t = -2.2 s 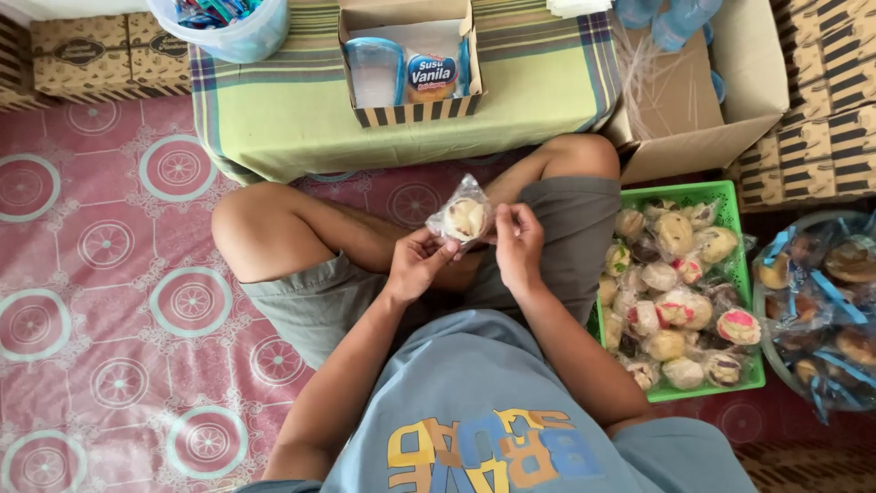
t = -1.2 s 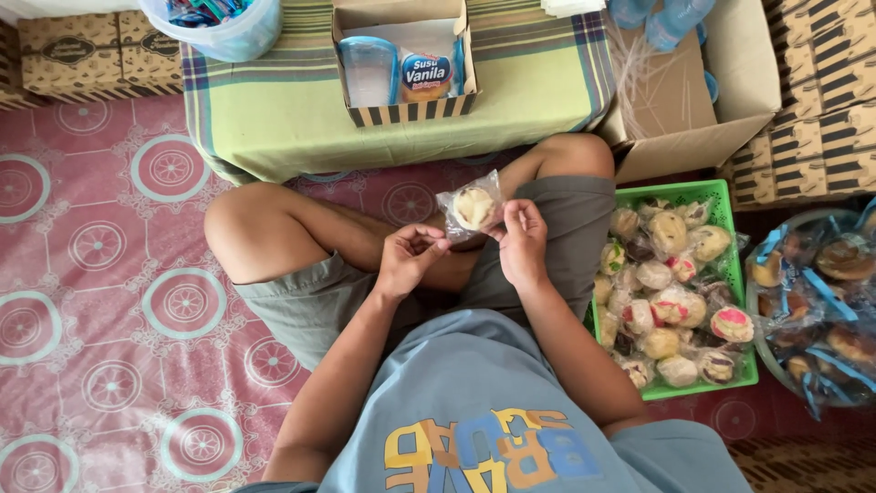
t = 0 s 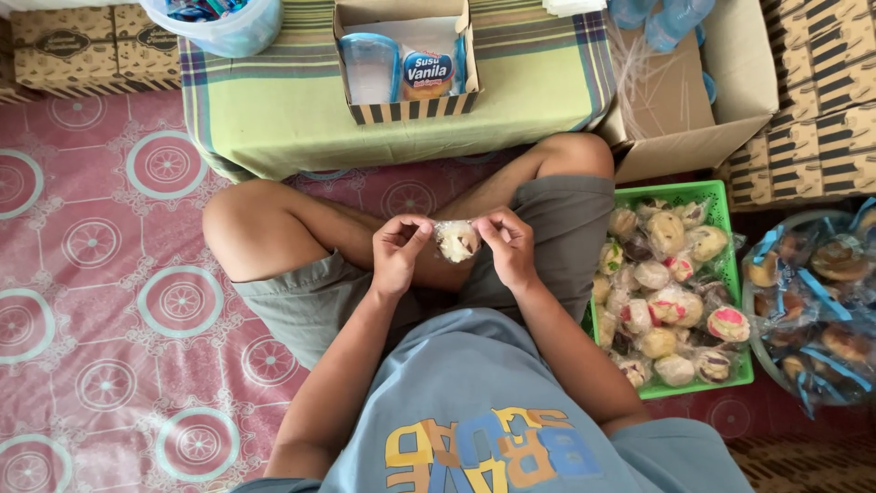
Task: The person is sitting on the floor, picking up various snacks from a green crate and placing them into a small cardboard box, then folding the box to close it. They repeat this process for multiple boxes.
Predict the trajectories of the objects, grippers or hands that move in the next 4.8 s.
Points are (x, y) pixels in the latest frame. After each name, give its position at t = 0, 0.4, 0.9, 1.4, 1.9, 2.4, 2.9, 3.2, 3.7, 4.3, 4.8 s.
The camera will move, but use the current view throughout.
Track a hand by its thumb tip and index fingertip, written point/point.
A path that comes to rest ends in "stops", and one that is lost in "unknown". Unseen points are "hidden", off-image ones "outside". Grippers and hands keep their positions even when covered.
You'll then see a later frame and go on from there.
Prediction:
plastic-wrapped cream and brown cupcake: (456, 241) (459, 240) (444, 224) (435, 218) (450, 202) (473, 186) (453, 224) (459, 241) (463, 252) (469, 247) (471, 235)
left hand: (433, 225)/(430, 222) (433, 227)/(432, 223) (412, 211)/(414, 211) (395, 207)/(395, 206) (438, 225)/(419, 190) (431, 230)/(418, 213) (438, 226)/(438, 222) (437, 230)/(437, 227) (445, 235)/(445, 230) (444, 238)/(443, 211) (447, 238)/(447, 210)
right hand: (478, 222)/(474, 227) (488, 216)/(483, 216) (466, 236)/(464, 209) (473, 224)/(473, 212) (477, 216)/(476, 205) (499, 202)/(497, 196) (475, 228)/(475, 205) (474, 221)/(469, 221) (471, 223)/(466, 225) (477, 213)/(469, 220) (493, 207)/(482, 214)

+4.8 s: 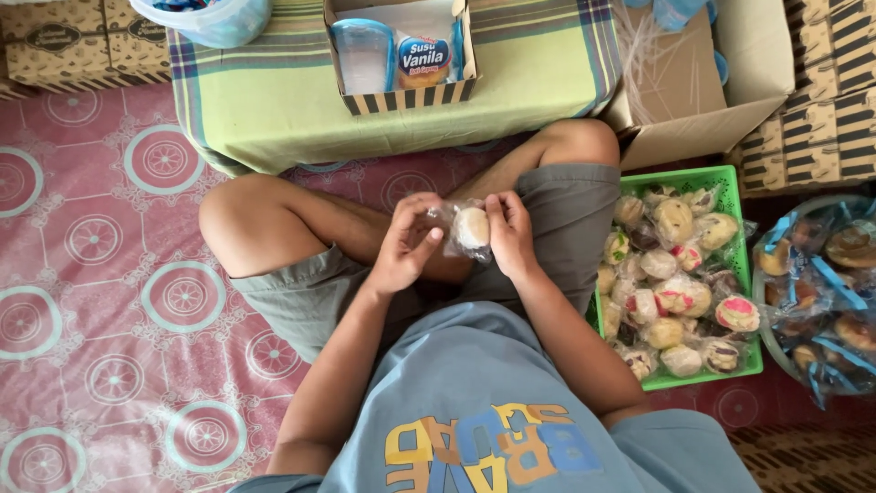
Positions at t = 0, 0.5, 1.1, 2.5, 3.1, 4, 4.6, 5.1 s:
plastic-wrapped cream and brown cupcake: (469, 227) (468, 220) (480, 220) (475, 225) (480, 218) (445, 236) (437, 233) (435, 240)
left hand: (444, 230)/(443, 203) (458, 235)/(450, 228) (399, 213)/(413, 225) (444, 254)/(439, 236) (432, 238)/(430, 227) (442, 244)/(433, 214) (401, 220)/(402, 219) (401, 223)/(401, 222)
right hand: (491, 198)/(480, 205) (493, 198)/(492, 204) (515, 192)/(503, 201) (514, 196)/(501, 206) (524, 195)/(511, 203) (468, 215)/(466, 204) (476, 208)/(472, 210) (467, 211)/(465, 211)

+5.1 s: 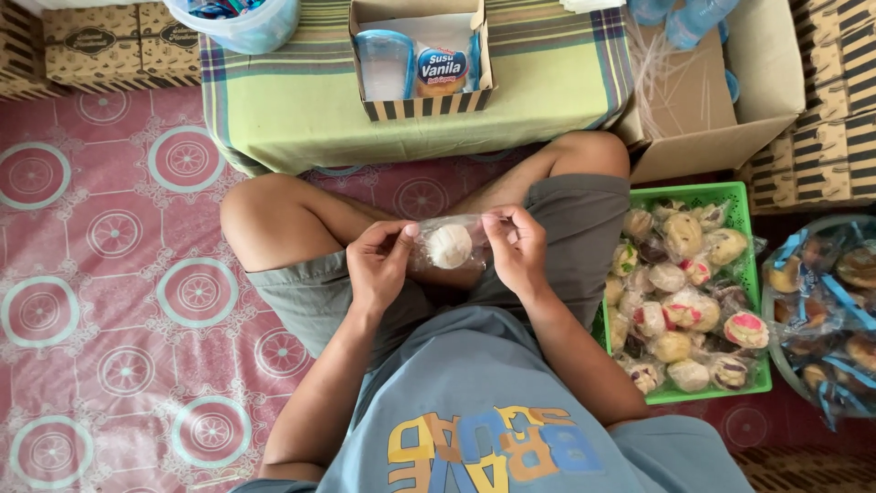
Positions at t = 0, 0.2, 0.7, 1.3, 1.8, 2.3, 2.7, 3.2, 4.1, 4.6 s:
plastic-wrapped cream and brown cupcake: (449, 245) (448, 241) (460, 223) (463, 222) (454, 242) (453, 248) (445, 252) (447, 247) (449, 241) (450, 238)
left hand: (416, 227)/(416, 226) (415, 223)/(419, 218) (423, 233)/(416, 223) (419, 227)/(410, 200) (419, 213)/(417, 207) (429, 223)/(413, 207) (423, 235)/(413, 214) (409, 236)/(408, 220) (402, 234)/(414, 254) (404, 234)/(419, 254)
right hand: (481, 218)/(479, 218) (488, 213)/(482, 217) (507, 198)/(503, 201) (509, 195)/(504, 200) (492, 207)/(490, 212) (490, 209)/(484, 214) (485, 225)/(485, 212) (494, 221)/(493, 212) (504, 217)/(493, 240) (496, 232)/(496, 225)

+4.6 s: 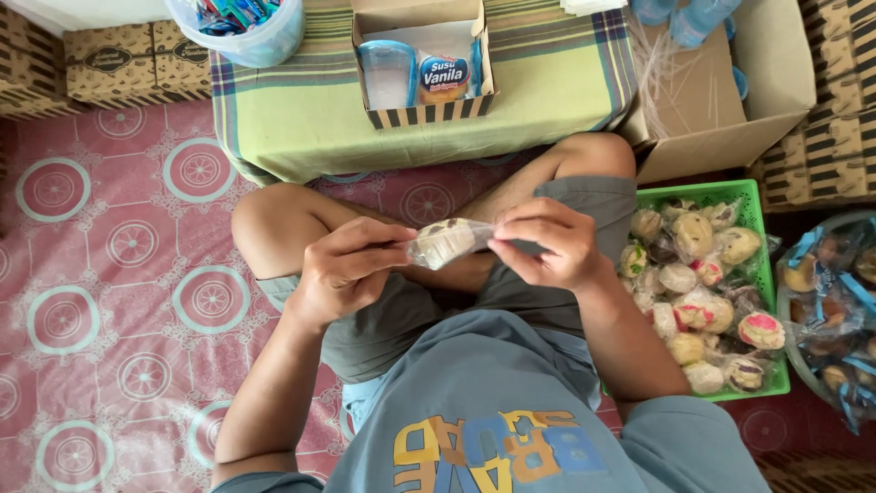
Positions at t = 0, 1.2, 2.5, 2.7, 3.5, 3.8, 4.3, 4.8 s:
plastic-wrapped cream and brown cupcake: (446, 242) (472, 221) (464, 226) (464, 227) (462, 231) (464, 229) (455, 249) (454, 247)
left hand: (400, 240)/(415, 259) (462, 240)/(454, 202) (440, 225)/(426, 208) (442, 226)/(427, 214) (419, 218)/(417, 214) (403, 213)/(399, 194) (444, 233)/(442, 221) (441, 237)/(441, 228)
right hand: (493, 235)/(492, 229) (489, 222)/(499, 163) (477, 227)/(478, 195) (477, 227)/(476, 196) (480, 235)/(481, 204) (474, 237)/(476, 203) (471, 235)/(475, 226) (465, 233)/(467, 217)

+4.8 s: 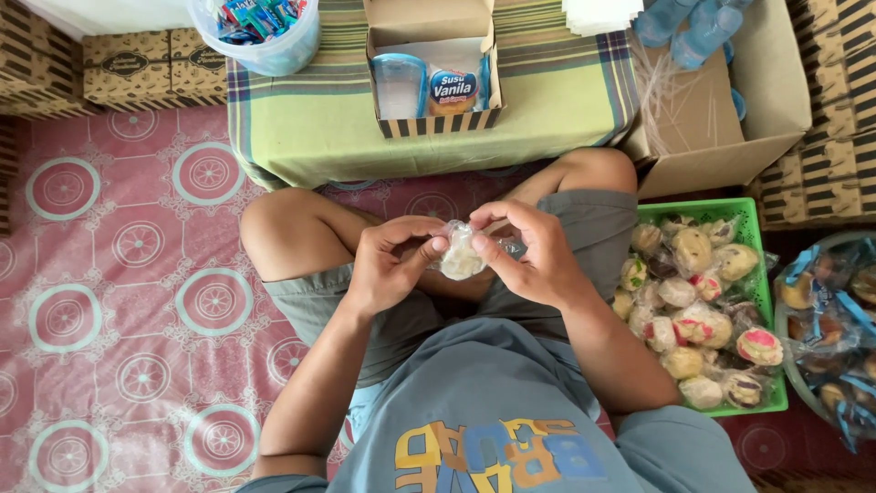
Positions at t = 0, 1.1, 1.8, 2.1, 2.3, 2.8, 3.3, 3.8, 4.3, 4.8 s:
plastic-wrapped cream and brown cupcake: (460, 255) (460, 254) (460, 238) (457, 249) (469, 250) (465, 247) (462, 239) (451, 233) (443, 207) (462, 225)
left hand: (447, 244)/(447, 235) (446, 243)/(446, 238) (451, 249)/(447, 231) (446, 237)/(447, 232) (452, 235)/(451, 229) (455, 241)/(447, 207) (431, 231)/(433, 217) (401, 212)/(406, 204) (447, 240)/(433, 204) (462, 271)/(450, 217)
right hand: (471, 241)/(473, 226) (476, 233)/(478, 230) (466, 236)/(469, 233) (468, 239)/(470, 235) (457, 256)/(459, 234) (479, 226)/(480, 225) (486, 212)/(483, 211) (458, 242)/(463, 188) (429, 244)/(442, 227) (493, 193)/(487, 199)

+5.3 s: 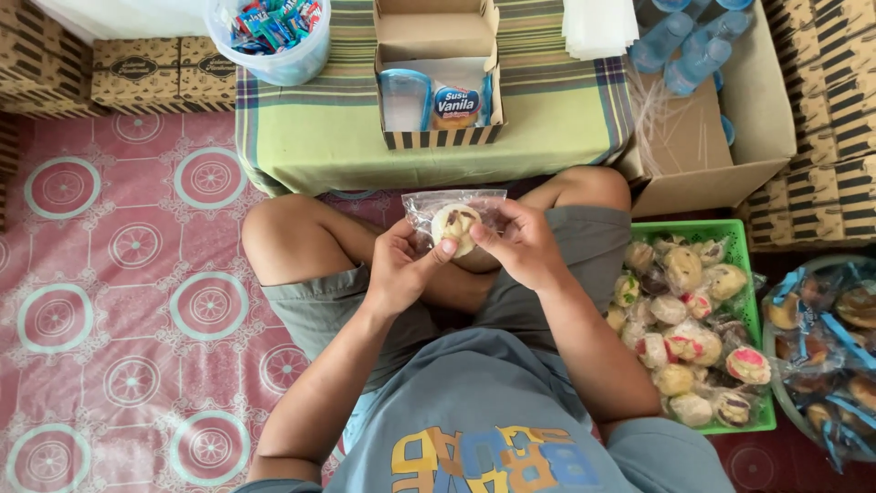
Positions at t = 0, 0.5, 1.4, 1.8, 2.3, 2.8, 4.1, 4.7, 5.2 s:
plastic-wrapped cream and brown cupcake: (456, 226) (437, 214) (442, 207) (453, 214) (461, 224) (467, 220) (458, 244) (459, 236) (455, 242)
left hand: (463, 241)/(449, 226) (436, 223)/(429, 222) (470, 246)/(461, 236) (475, 244)/(479, 248) (482, 252)/(484, 254) (432, 238)/(434, 230) (422, 243)/(429, 238) (418, 243)/(418, 243) (440, 250)/(432, 213)
right hand: (466, 228)/(466, 202) (483, 229)/(491, 208) (490, 187)/(492, 188) (499, 183)/(499, 187) (497, 186)/(499, 186) (518, 194)/(516, 196) (489, 208)/(490, 216) (501, 205)/(497, 213) (463, 223)/(460, 228)

